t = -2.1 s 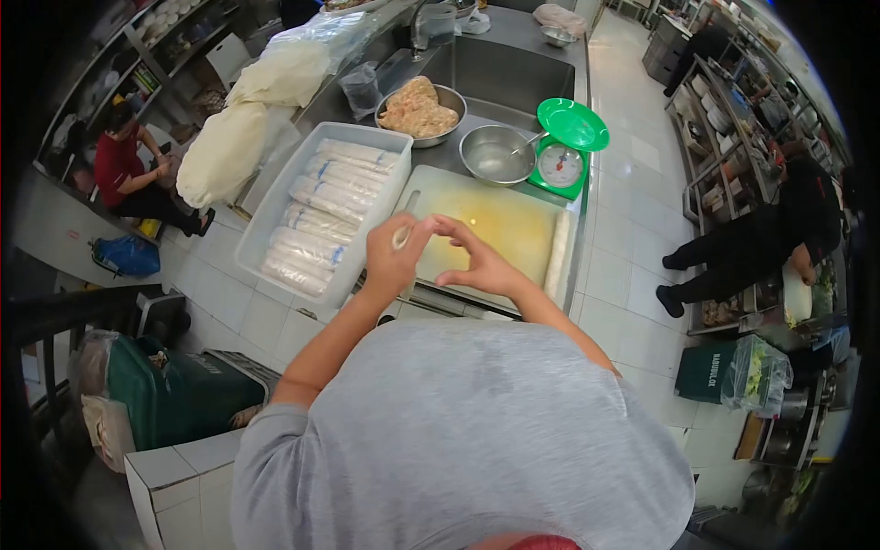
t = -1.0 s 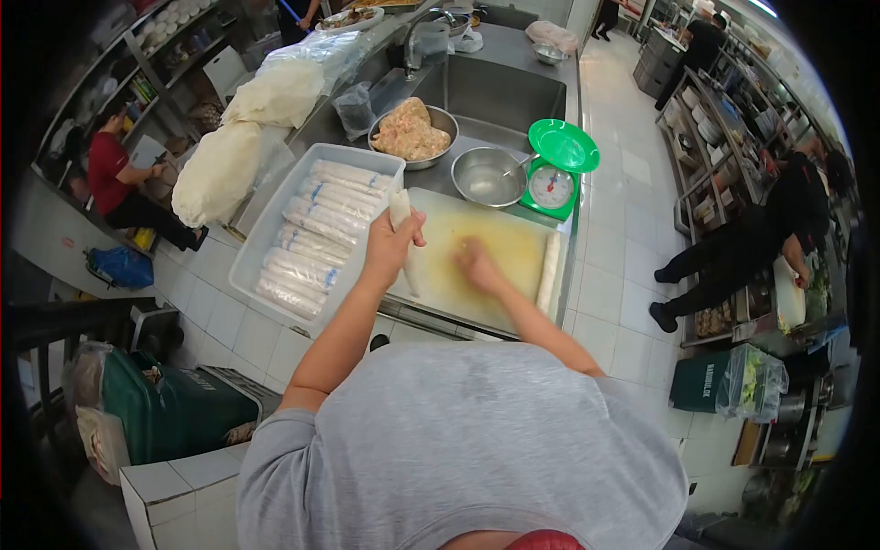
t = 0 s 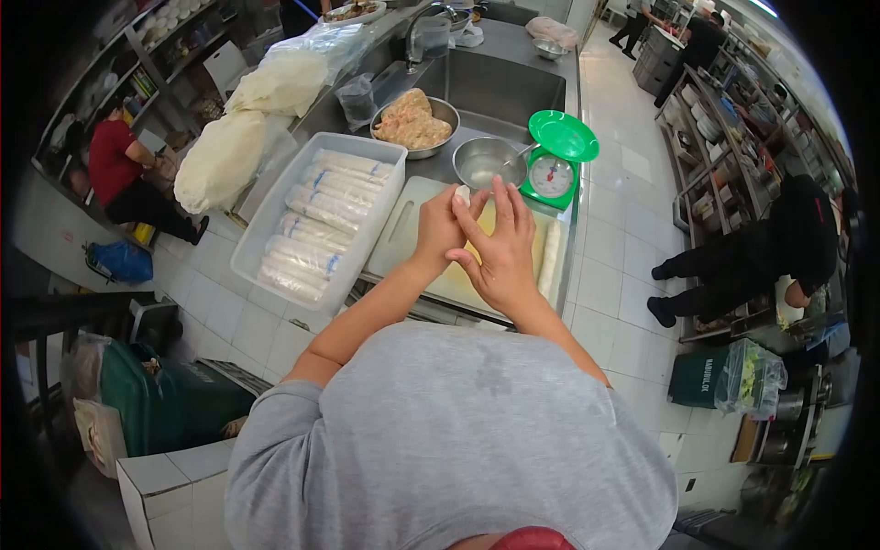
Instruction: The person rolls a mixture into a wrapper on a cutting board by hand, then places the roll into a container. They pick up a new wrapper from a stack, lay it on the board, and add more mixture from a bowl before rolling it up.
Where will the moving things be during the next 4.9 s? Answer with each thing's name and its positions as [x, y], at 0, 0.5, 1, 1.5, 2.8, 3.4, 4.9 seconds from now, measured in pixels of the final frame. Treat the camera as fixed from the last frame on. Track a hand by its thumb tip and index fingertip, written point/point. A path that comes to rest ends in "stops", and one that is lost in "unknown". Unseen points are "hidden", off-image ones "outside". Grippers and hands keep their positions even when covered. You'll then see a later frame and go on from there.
long filled spring roll: [462, 201] [466, 210] [448, 204] [458, 224] [494, 253] [562, 269] [549, 269]
left hand: [485, 193]/[464, 209] [482, 208]/[465, 217] [475, 198]/[455, 210] [478, 217]/[465, 226] [485, 206]/[509, 191] [471, 188]/[479, 182] [353, 205]/[377, 189]
right hand: [447, 251]/[456, 203] [441, 232]/[460, 203] [470, 250]/[461, 210] [476, 237]/[466, 212] [474, 270]/[484, 233] [558, 266]/[561, 260] [552, 229]/[585, 204]

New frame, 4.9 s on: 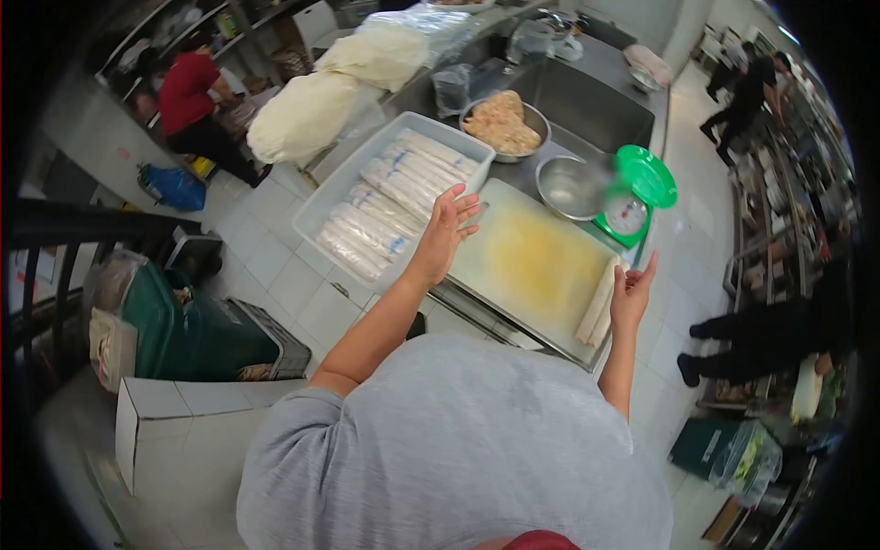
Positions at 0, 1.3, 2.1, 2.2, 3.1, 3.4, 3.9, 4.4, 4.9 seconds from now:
thin round wrapper: hidden [266, 117] [273, 115] [274, 114] [272, 118] [284, 65] [366, 1] outside [341, 52]
left hand: [440, 199]/[464, 187] [236, 135]/[244, 135] [257, 134]/[255, 133] [258, 133]/[257, 131] [266, 134]/[262, 134] [262, 132]/[254, 121] [266, 133]/[263, 126] stops
right hand: [617, 269]/[654, 253] [275, 130]/[277, 127] [260, 131]/[270, 125] [260, 130]/[271, 123] [268, 98]/[268, 95] [295, 38]/[294, 36] outside outside [277, 91]/[285, 70]

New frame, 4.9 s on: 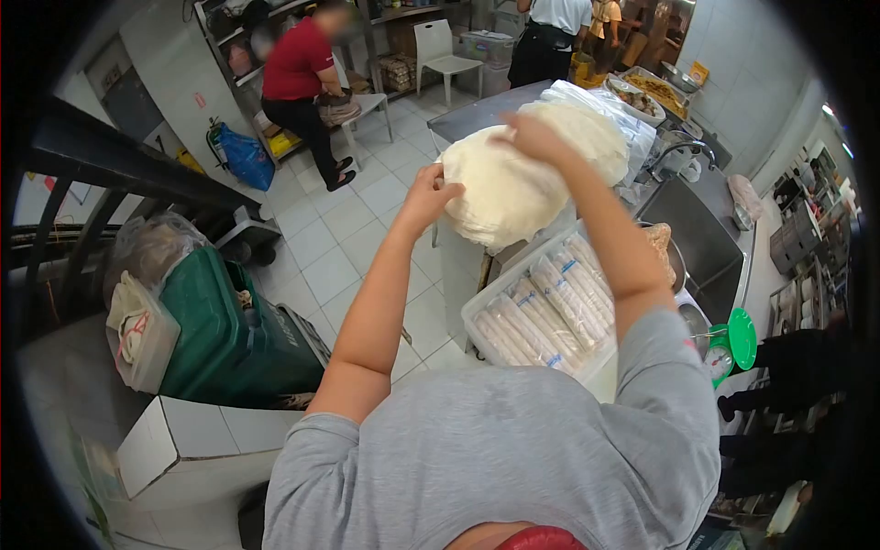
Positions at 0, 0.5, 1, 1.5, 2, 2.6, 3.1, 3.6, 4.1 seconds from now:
thin round wrapper: hidden hidden [504, 192] [505, 196] [474, 174] [306, 145] [288, 168] [594, 202] [706, 348]
left hand: [457, 186]/[453, 174] [457, 177]/[458, 181] [461, 195]/[437, 166] [483, 262]/[483, 219] [441, 147]/[441, 141] [271, 124]/[276, 123] [302, 91]/[287, 98] [601, 126]/[586, 120] [689, 328]/[692, 323]
right hand: [490, 144]/[498, 119] [477, 210]/[477, 200] [542, 194]/[559, 186] [547, 205]/[556, 196] [505, 184]/[505, 171] [490, 154]/[506, 141] [469, 140]/[483, 124] [666, 181]/[656, 187] [725, 369]/[724, 359]

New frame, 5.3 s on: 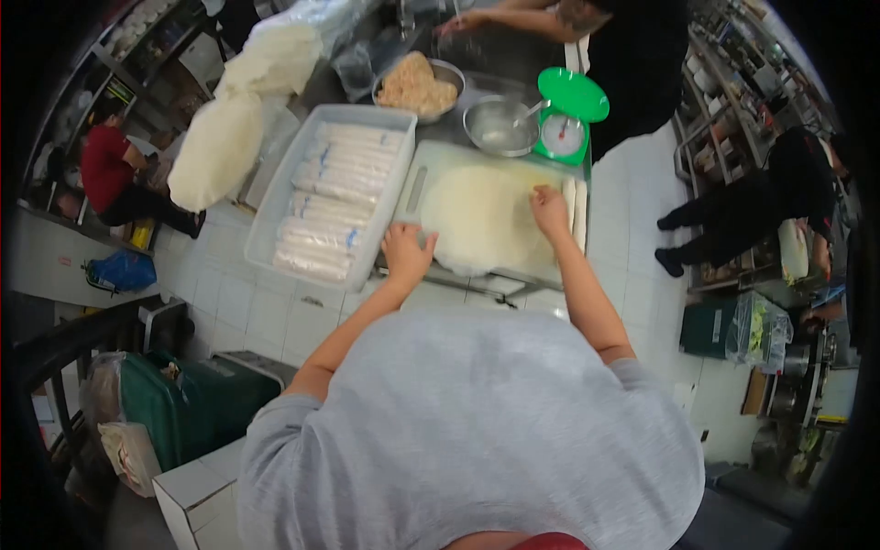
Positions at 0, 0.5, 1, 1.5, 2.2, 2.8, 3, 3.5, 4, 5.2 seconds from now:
left hand: [433, 237]/[419, 230] [434, 222]/[423, 214] [428, 235]/[417, 211] [435, 228]/[435, 206] [437, 223]/[420, 197] [435, 231]/[415, 197] [433, 234]/[415, 200] [428, 225]/[417, 197] [431, 219]/[421, 196] [428, 217]/[420, 199]
right hand: [530, 198]/[533, 193] [519, 191]/[531, 191] [530, 228]/[540, 226] [510, 186]/[515, 185] [526, 193]/[538, 196] [532, 223]/[548, 201] [544, 222]/[547, 208] [537, 177]/[544, 176] [470, 146]/[491, 152] [462, 195]/[484, 166]

